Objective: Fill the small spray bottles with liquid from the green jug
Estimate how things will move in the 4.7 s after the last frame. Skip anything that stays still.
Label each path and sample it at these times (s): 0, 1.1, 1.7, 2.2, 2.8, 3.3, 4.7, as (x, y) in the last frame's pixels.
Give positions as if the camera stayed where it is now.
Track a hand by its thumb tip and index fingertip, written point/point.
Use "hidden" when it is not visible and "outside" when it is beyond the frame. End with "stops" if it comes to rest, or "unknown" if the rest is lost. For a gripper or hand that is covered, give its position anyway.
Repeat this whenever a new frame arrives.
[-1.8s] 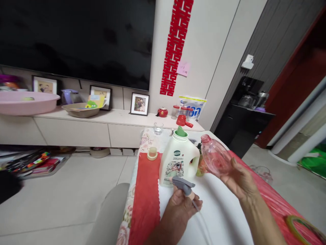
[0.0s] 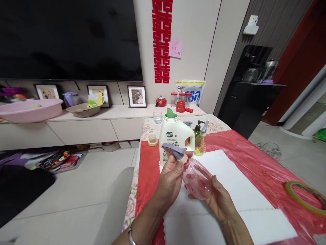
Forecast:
gray and pink trigger spray head: (175, 151) (173, 152) (174, 153) (174, 154) (180, 152) (186, 151) (201, 148)
left hand: (184, 160)/(185, 151) (183, 159)/(188, 158) (184, 160)/(181, 156) (186, 163)/(184, 156) (186, 163)/(185, 155) (192, 161)/(192, 151) (210, 193)/(197, 157)
right hand: (212, 174)/(196, 166) (210, 177)/(195, 167) (210, 181)/(194, 167) (211, 182)/(195, 168) (210, 179)/(193, 168) (210, 173)/(187, 174) (212, 176)/(199, 165)

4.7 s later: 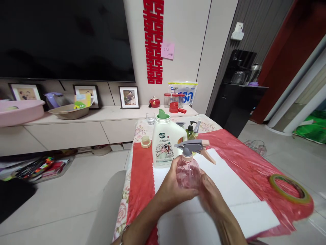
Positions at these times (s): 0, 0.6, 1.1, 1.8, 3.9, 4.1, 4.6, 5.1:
clear pink spray bottle: (188, 174) (207, 161) (205, 141) (200, 140) stops
gray and pink trigger spray head: (191, 148) (229, 145) (214, 132) (208, 128) stops
left hand: (201, 191)/(189, 157) (187, 185)/(187, 167) (181, 186)/(191, 180) (180, 186)/(190, 180) unknown
right hand: (203, 174)/(191, 165) (206, 161)/(214, 149) (206, 139)/(210, 136) (198, 160)/(202, 155) (189, 176)/(189, 197) (190, 180)/(189, 202) (185, 183)/(185, 206) (184, 183)/(184, 206)

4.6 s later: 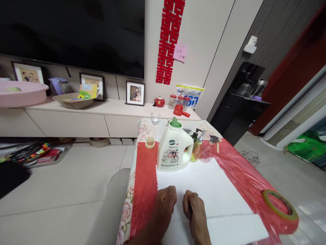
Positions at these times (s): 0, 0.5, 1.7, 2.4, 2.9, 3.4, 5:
gray and pink trigger spray head: (214, 140) (214, 140) (214, 140) (214, 140) (213, 139) (213, 139) (185, 192)
left hand: (172, 185)/(172, 207) (170, 184)/(171, 205) (171, 184)/(172, 205) (180, 183)/(188, 182) (182, 183)/(191, 183) (182, 184)/(191, 185) (191, 202)/(192, 187)
right hand: (191, 191)/(188, 212) (190, 191)/(187, 212) (187, 190)/(187, 209) (212, 152)/(215, 149) (205, 150)/(210, 144) (208, 148)/(210, 143) unknown

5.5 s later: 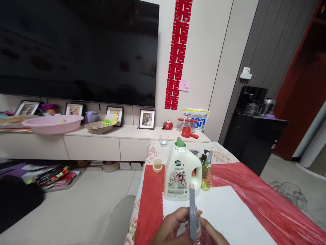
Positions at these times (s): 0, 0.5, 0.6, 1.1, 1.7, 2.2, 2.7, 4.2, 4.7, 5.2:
clear pink spray bottle: hidden hidden (201, 241) (217, 230) (214, 220) (207, 219) (201, 221) (191, 215) (188, 211) (187, 211)
gray and pink trigger spray head: (193, 214) (191, 208) (190, 208) (146, 182) (154, 216) stops
pale green detergent jug: (181, 173) (181, 173) (181, 173) (181, 173) (181, 173) (181, 173) (181, 173) (206, 146) (239, 188) (282, 244)
left hand: (198, 237)/(198, 218) (201, 236)/(197, 213) (199, 229)/(195, 209) (155, 187)/(152, 179) (167, 211)/(170, 214) outside/(194, 206) outside/(200, 205) (212, 244)/(196, 202) (206, 235)/(192, 198) (205, 234)/(191, 197)

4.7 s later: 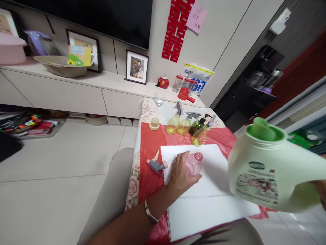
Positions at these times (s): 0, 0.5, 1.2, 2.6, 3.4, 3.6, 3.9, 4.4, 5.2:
pale green detergent jug: (256, 153) (265, 186) (257, 184) hidden (259, 181) stops

